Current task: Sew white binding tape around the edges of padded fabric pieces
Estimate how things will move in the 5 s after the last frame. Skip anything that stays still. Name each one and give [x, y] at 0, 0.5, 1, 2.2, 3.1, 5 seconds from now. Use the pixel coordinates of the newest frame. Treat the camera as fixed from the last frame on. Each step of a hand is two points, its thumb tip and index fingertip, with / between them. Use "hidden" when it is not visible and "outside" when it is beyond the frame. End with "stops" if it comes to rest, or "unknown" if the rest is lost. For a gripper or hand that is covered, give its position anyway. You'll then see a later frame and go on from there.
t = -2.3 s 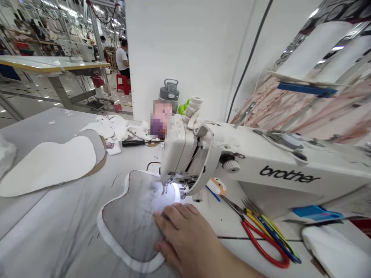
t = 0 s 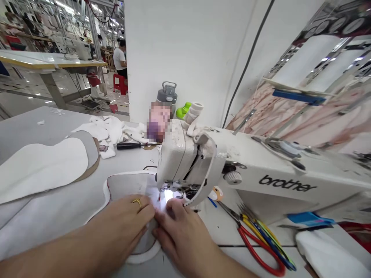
gray padded fabric piece with white binding: [130, 208] [133, 201] [136, 194] [137, 191] [136, 189] [128, 197]
right hand: [156, 229]/[151, 209] [167, 219]/[162, 208] [169, 217]/[163, 211] unknown

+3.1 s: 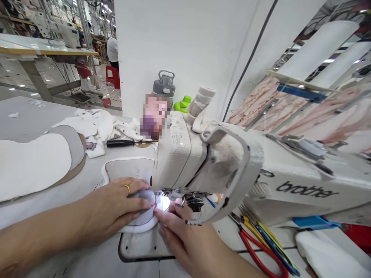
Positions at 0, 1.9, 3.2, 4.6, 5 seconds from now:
gray padded fabric piece with white binding: [128, 193] [117, 203] [112, 217] [122, 193] [120, 191]
right hand: [166, 227]/[154, 215] [165, 219]/[157, 211] [165, 220]/[157, 210] [166, 225]/[157, 213] [166, 223]/[157, 210]

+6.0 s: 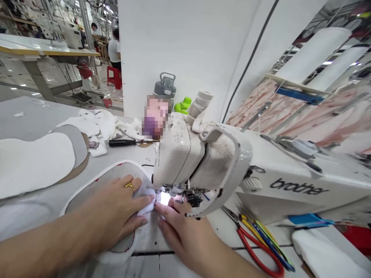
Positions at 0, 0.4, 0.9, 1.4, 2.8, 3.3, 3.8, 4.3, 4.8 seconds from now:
gray padded fabric piece with white binding: [109, 208] [111, 216] [123, 231] [127, 235] [134, 231] [132, 224] [133, 217] [133, 212] [133, 204]
left hand: [144, 210]/[148, 205] [133, 200]/[149, 201] [139, 215]/[145, 214] [141, 229]/[153, 217] [147, 222]/[153, 208] unknown
right hand: [163, 219]/[157, 213] [164, 219]/[156, 206] [164, 218]/[156, 211] [168, 217]/[159, 211] [175, 211]/[168, 213] [176, 210]/[167, 211] [173, 208]/[164, 208] [172, 211]/[161, 209] [169, 215]/[160, 210]

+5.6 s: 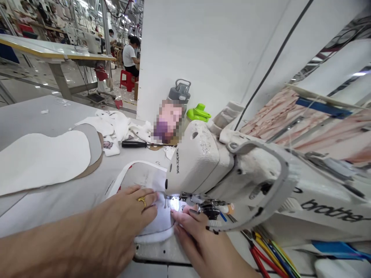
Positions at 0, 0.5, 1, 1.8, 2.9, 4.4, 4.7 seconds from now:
gray padded fabric piece with white binding: [141, 201] [141, 197] [140, 191] [143, 185] [140, 182] [119, 214] [119, 219]
left hand: [135, 233]/[163, 211] [153, 222]/[158, 216] [150, 218]/[161, 215] [140, 205]/[163, 212] [144, 198]/[152, 205] unknown
right hand: [183, 222]/[168, 219] [184, 227]/[169, 224] [179, 230]/[169, 226] [181, 228]/[169, 218] [179, 225]/[169, 218] stops

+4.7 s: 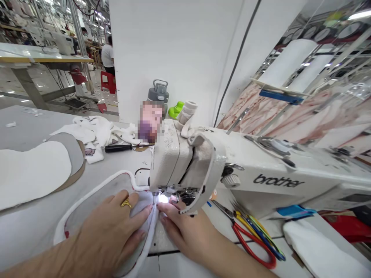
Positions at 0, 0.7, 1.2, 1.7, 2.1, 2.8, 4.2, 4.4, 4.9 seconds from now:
gray padded fabric piece with white binding: [107, 224] [112, 219] [113, 211] [117, 203] [118, 200] [117, 196] [118, 230] [119, 230] [121, 225]
left hand: [143, 226]/[149, 214] [146, 233]/[148, 215] unknown
right hand: [166, 217]/[160, 217] [163, 224]/[155, 219] [163, 222]/[156, 217] [162, 227]/[155, 222] [163, 223]/[155, 216] [162, 222]/[156, 212] [166, 216]/[158, 210] [165, 221]/[156, 216] [166, 214]/[158, 209]

